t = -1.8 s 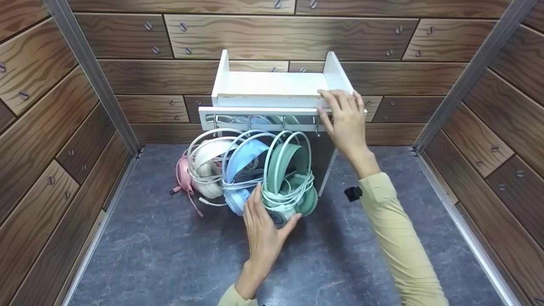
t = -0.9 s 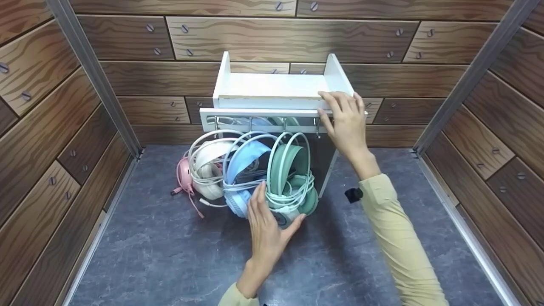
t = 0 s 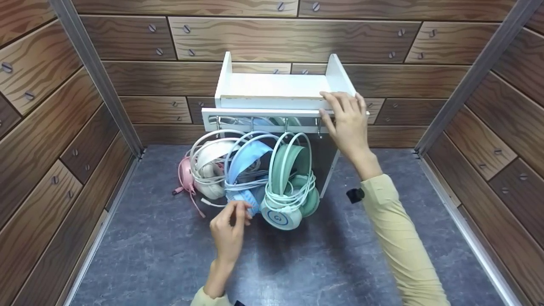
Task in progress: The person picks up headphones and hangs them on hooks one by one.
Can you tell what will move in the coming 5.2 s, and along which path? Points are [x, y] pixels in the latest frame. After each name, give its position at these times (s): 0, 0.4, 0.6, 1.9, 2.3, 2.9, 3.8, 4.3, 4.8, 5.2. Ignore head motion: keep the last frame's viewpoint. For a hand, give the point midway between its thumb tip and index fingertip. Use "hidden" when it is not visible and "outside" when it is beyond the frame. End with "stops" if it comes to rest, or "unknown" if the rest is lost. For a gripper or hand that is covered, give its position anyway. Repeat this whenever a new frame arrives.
pink headphones: [186, 175] [186, 175] [186, 175] [186, 175] [187, 170] [188, 170] [191, 185] [193, 196] [193, 204] [193, 210]
left hand: [254, 208] [227, 204] [210, 199] [188, 176] [193, 176] [197, 178] [193, 191] [190, 201] [187, 212] [186, 220]

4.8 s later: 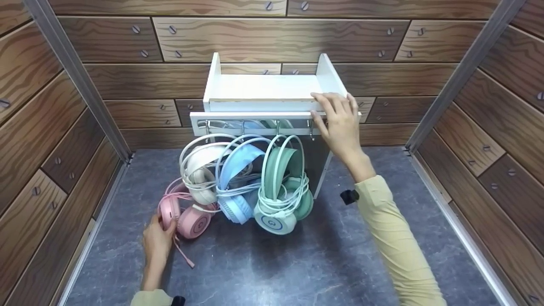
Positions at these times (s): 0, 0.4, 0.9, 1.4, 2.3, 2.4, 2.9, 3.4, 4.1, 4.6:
pink headphones: [184, 212] [184, 218] [185, 219] [185, 220] [182, 225] [181, 227] [177, 232] [171, 234] [153, 234] [155, 234]
left hand: [179, 219] [177, 227] [176, 226] [175, 214] [182, 234] [182, 236] [171, 242] [163, 245] [152, 253] [154, 260]

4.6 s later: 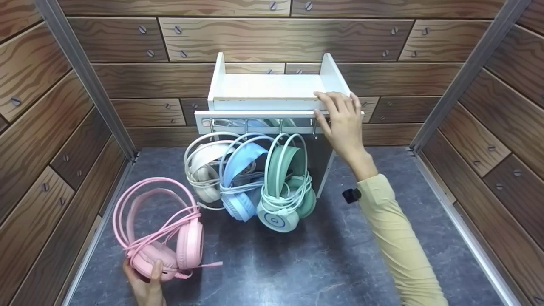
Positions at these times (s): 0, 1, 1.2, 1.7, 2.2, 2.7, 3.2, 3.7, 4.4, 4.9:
pink headphones: [160, 230] [209, 221] [226, 218] [265, 213] [291, 202] [319, 195] [335, 190] [343, 184] stops
left hand: [159, 256] [199, 246] [214, 243] [246, 234] [272, 223] [300, 214] [322, 206] [335, 197] [344, 204] [345, 202]
right hand: [322, 108] [321, 108] [322, 108] [329, 110] [349, 111] stops

